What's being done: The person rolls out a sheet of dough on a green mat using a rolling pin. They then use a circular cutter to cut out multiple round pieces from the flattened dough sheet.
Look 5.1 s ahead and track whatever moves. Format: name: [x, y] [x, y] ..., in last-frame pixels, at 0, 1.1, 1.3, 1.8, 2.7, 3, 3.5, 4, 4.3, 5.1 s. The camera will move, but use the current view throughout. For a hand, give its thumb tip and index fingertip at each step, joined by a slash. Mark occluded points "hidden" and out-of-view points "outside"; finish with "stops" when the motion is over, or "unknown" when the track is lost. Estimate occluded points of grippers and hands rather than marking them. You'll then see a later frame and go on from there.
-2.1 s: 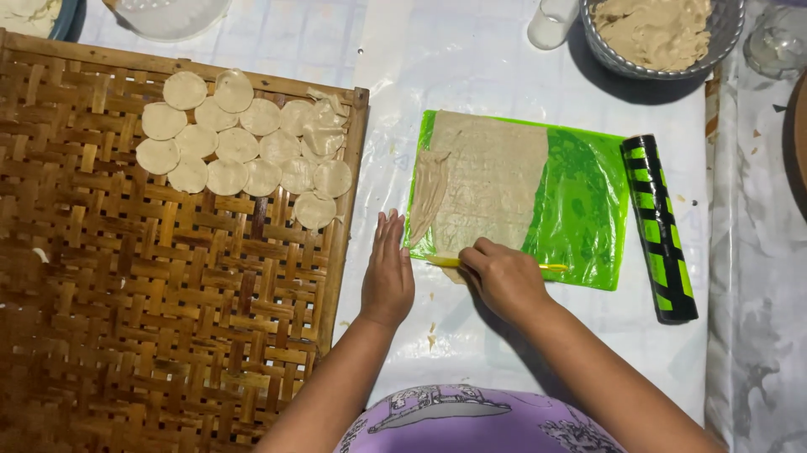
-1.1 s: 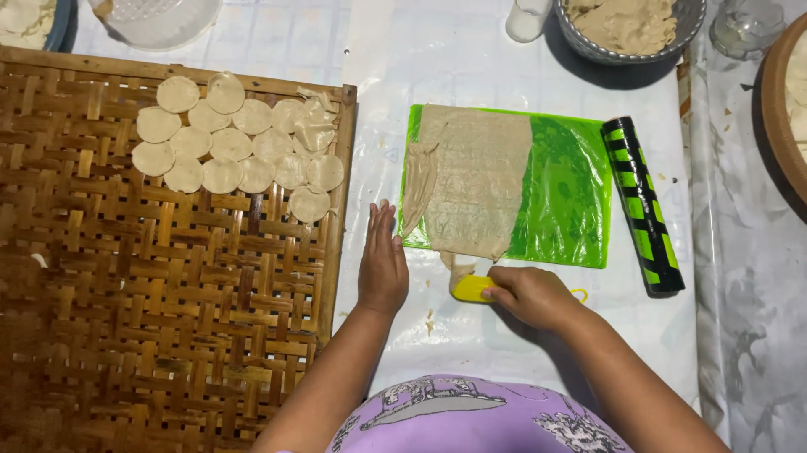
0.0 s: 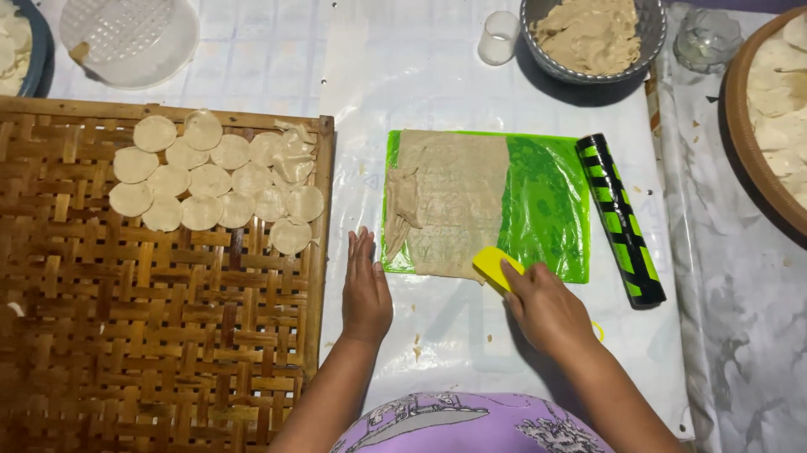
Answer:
yellow plastic spatula: [517, 284] [538, 299] stops
green and black striped rolling pin: [620, 220] [450, 196] [449, 202] [442, 158] [441, 121] [447, 137] [439, 195] [435, 219] [440, 230] [440, 289]
left hand: [377, 264]/[373, 234] [397, 183]/[388, 153] [401, 179]/[390, 151] [392, 101]/[373, 84] [387, 67]/[372, 53] [368, 66]/[351, 41] [393, 154]/[381, 123] [399, 196]/[378, 166] [391, 185]/[373, 159] [399, 303]/[382, 263]
right hand: [511, 300]/[504, 269] [455, 216]/[447, 182] [441, 213]/[457, 177] [449, 116]/[460, 100] [441, 153]/[442, 123] [454, 180]/[452, 153] [452, 162]/[460, 141] [451, 199]/[460, 170] [450, 187]/[458, 164] [462, 308]/[450, 270]

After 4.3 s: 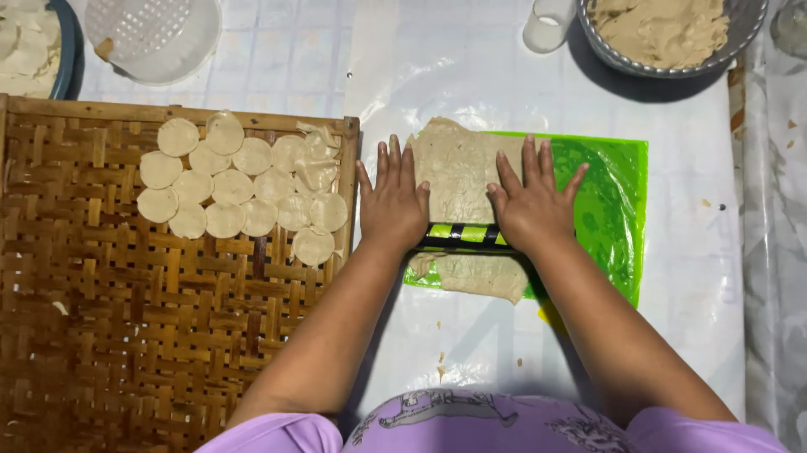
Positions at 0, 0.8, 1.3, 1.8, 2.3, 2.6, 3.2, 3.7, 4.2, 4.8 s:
green and black striped rolling pin: [477, 238] [473, 301] [482, 225] [484, 255] [488, 297] [484, 302] [497, 177] [494, 140] [497, 106] [486, 209]
left hand: [426, 182]/[407, 152] [430, 310]/[414, 266] [455, 162]/[430, 132] [444, 224]/[435, 187] [439, 317]/[433, 273] [444, 315]/[443, 284] [451, 183]/[446, 148] [450, 105]/[441, 75] [428, 24]/[418, 1] [448, 215]/[437, 177]
right hand: [491, 184]/[501, 156] [497, 315]/[486, 275] [504, 230]/[503, 198] [508, 235]/[522, 203] [524, 322]/[528, 279] [533, 315]/[515, 283] [508, 196]/[529, 155] [517, 99]/[527, 75] [530, 127]/[527, 104] [504, 230]/[514, 188]

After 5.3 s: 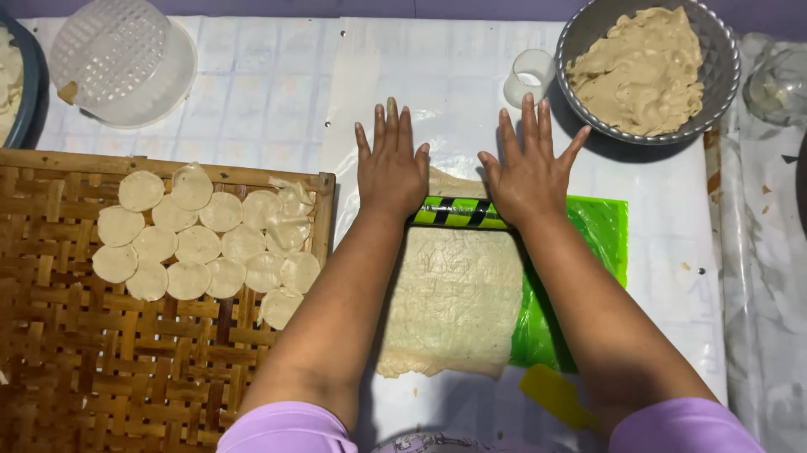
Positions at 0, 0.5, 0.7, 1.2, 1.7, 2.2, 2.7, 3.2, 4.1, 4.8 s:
yellow plastic spatula: [567, 406] [567, 406] [567, 406] [567, 406] [567, 406] [567, 406] [567, 406] outside [453, 426] [523, 286]
green and black striped rolling pin: [464, 213] [453, 275] [456, 279] [453, 321] [458, 341] [462, 379] [712, 278] [692, 272] stops
left hand: [427, 144]/[405, 111] [422, 291]/[405, 249] [413, 223]/[391, 185] [411, 310]/[401, 267] [415, 304]/[399, 263] [402, 403]/[356, 341] [391, 390]/[369, 345] [375, 375]/[368, 341] [372, 369]/[371, 339] [377, 370]/[375, 338]
right hand: [482, 152]/[503, 113] [479, 300]/[494, 259] [505, 219]/[525, 187] [484, 319]/[495, 278] [483, 320]/[493, 281] [494, 390]/[498, 365] [693, 318]/[745, 322] [573, 422]/[589, 413] [461, 368]/[462, 372] [529, 261]/[529, 257]

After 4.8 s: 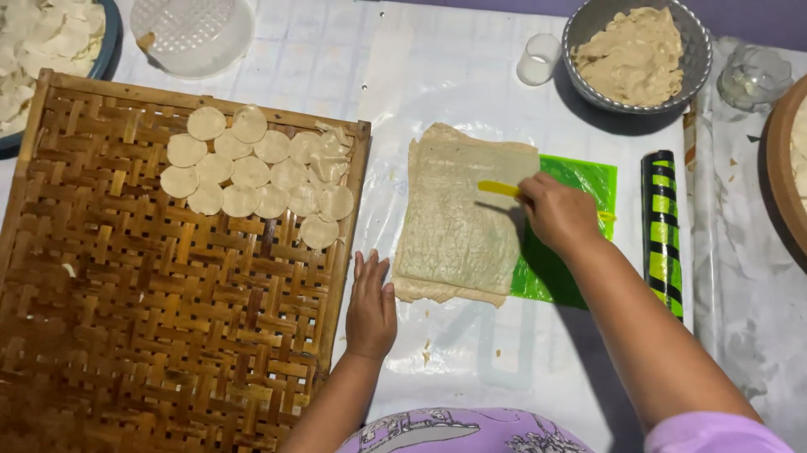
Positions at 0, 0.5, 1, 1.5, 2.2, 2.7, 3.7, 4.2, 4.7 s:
yellow plastic spatula: [523, 195] [459, 131] [578, 149] [554, 140] [454, 151] [457, 301] [534, 329] [522, 339] [500, 329]
small lump of dough trimmings: hidden hidden hidden [511, 145] [423, 154] [415, 286] stops
right hand: [526, 201]/[526, 199] [458, 142]/[462, 142] [579, 159]/[583, 159] [535, 139]/[559, 146] [449, 150]/[464, 172] [463, 315]/[446, 293] [539, 337]/[547, 341] [520, 340]/[524, 341] [502, 330]/[506, 339]

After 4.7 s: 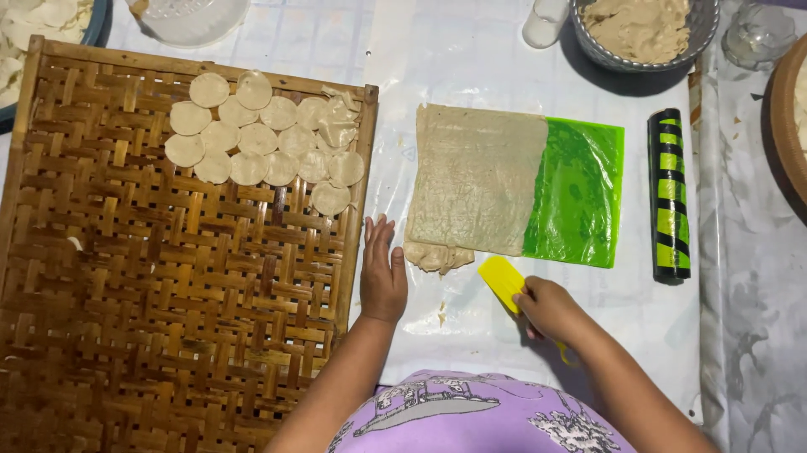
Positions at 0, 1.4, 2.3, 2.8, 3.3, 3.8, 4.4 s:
yellow plastic spatula: [514, 298] [551, 222] [768, 291] stops
green and black striped rolling pin: [670, 195] [670, 195] [657, 204] [554, 218] [540, 185] [543, 195] [540, 221]
small lump of dough trimmings: [439, 258] [537, 201] [537, 193] stops
left hand: [397, 247]/[394, 223] [385, 265]/[383, 231] [414, 237]/[409, 218] [518, 207]/[519, 177] [516, 143]/[507, 120] [512, 169]/[511, 134] [504, 173]/[493, 136]
right hand: [516, 299]/[519, 309] [565, 244]/[550, 215] [628, 248]/[671, 225] [581, 234]/[572, 201] [565, 154]/[568, 139] [569, 178]/[578, 154] [575, 176]/[579, 158]

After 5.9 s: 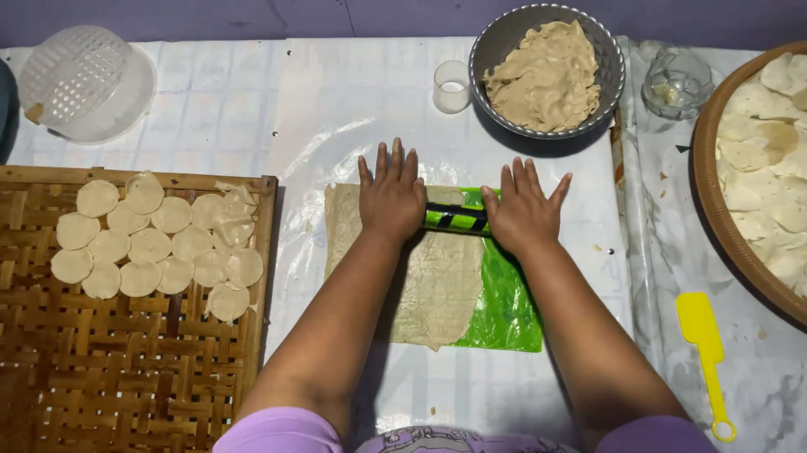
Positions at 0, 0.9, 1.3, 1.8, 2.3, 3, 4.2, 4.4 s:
yellow plastic spatula: [706, 350] [706, 350] [706, 350] [706, 350] [706, 350] [700, 332] [587, 72] [581, 84]
green and black striped rolling pin: [459, 220] [468, 207] [461, 187] [458, 171] [465, 276] [403, 238] [361, 250] [361, 250]
gray bowl of dough: [546, 72] [546, 72] [546, 72] [546, 72] [546, 72] [546, 72] [549, 50] [554, 55]
left hand: [421, 180]/[413, 154] [419, 227]/[414, 189] [422, 161]/[413, 140] [400, 114]/[385, 83] [442, 249]/[417, 204] [386, 270]/[363, 248] [522, 100]/[477, 67] [518, 107]/[482, 67]
right hand: [484, 188]/[507, 171] [507, 229]/[506, 195] [486, 173]/[505, 159] [492, 192]/[491, 155] [469, 304]/[488, 248] [694, 353]/[692, 313] [582, 67]/[584, 81] [579, 76]/[577, 92]

